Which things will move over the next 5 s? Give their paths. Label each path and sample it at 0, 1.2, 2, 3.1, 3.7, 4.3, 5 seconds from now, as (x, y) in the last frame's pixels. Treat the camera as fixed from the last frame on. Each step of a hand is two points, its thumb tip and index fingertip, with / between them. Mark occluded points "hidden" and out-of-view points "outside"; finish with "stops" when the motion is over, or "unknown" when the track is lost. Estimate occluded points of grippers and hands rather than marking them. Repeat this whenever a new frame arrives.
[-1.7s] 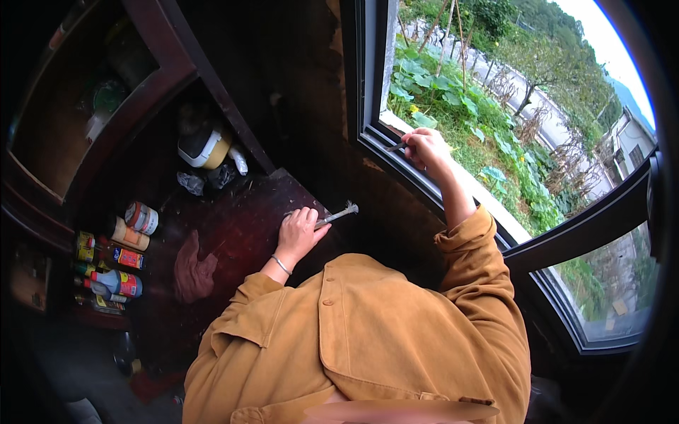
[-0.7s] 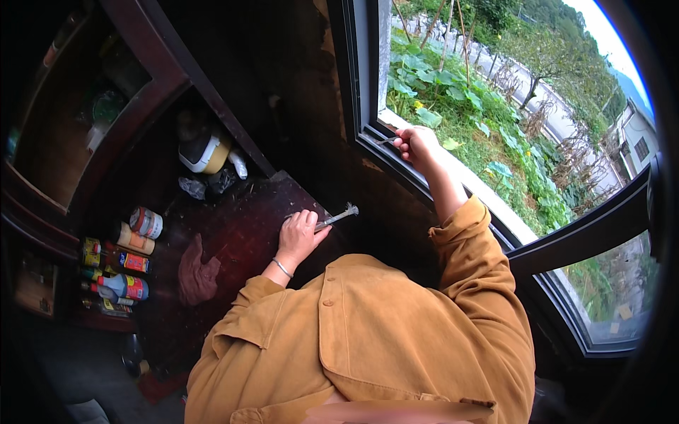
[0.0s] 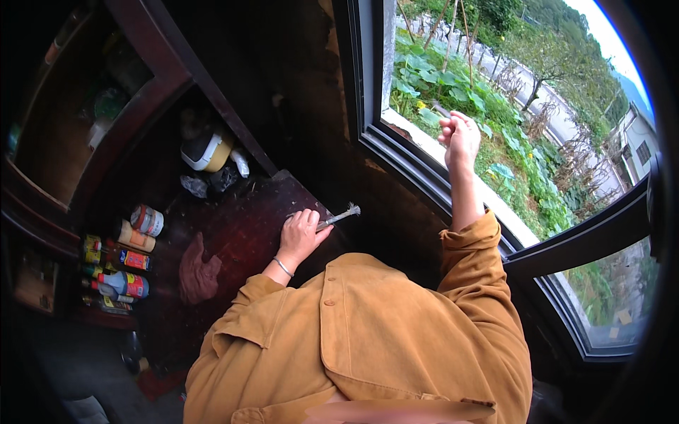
flat metal scraper with bent tip: (447, 114) (386, 132) (421, 151) (386, 134) (399, 143) (387, 131) (390, 134)
right hand: (449, 121)/(446, 116) (391, 125)/(389, 126) (433, 145)/(431, 145) (397, 131)/(394, 129) (404, 134)/(401, 135) (396, 129)/(393, 126) (395, 127)/(393, 129)

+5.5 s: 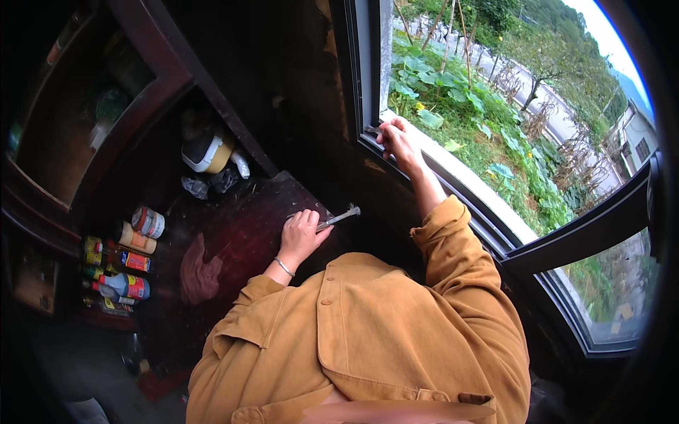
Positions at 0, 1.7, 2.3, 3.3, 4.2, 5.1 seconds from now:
flat metal scraper with bent tip: (380, 131) (406, 126) (409, 139) (437, 117) (461, 210) (444, 219)
small gray cleaning brush: (329, 220) hidden (329, 221) (329, 221) (320, 233) (321, 231)
right hand: (385, 125)/(382, 126) (419, 122)/(415, 117) (412, 130)/(410, 133) (445, 118)/(440, 116) (460, 230)/(458, 221) (444, 245)/(447, 229)

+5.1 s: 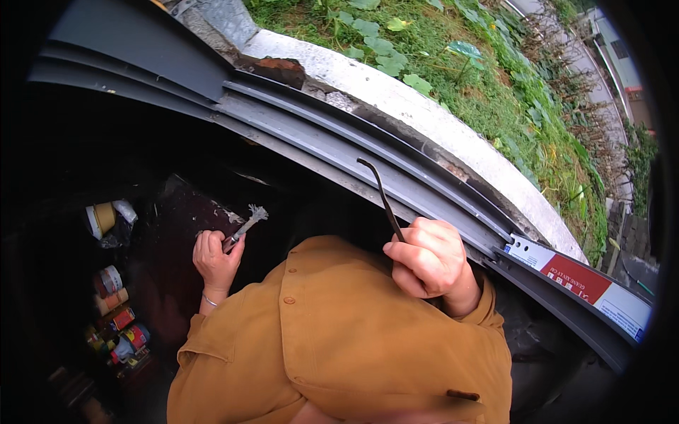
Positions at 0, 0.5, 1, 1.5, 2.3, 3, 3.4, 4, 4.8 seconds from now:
flat metal scraper with bent tip: (392, 217) (403, 190) (287, 131) (268, 92) (243, 80) (275, 109) (304, 138) (315, 142) (249, 110)
right hand: (395, 258)/(394, 246) (396, 230)/(409, 225) (281, 137)/(285, 125) (262, 68)/(269, 79) (243, 66)/(246, 75) (356, 31)/(373, 36) (292, 130)/(297, 137) (304, 129)/(300, 135) (240, 104)/(240, 107)

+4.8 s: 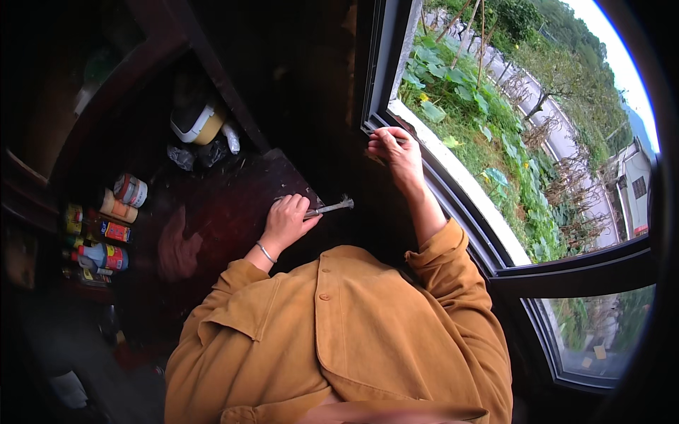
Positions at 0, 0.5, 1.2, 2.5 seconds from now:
flat metal scraper with bent tip: (383, 136) (467, 139) (381, 136) (399, 147)
right hand: (382, 129)/(376, 131) (474, 132)/(468, 133) (383, 127)/(378, 130) (411, 137)/(402, 140)

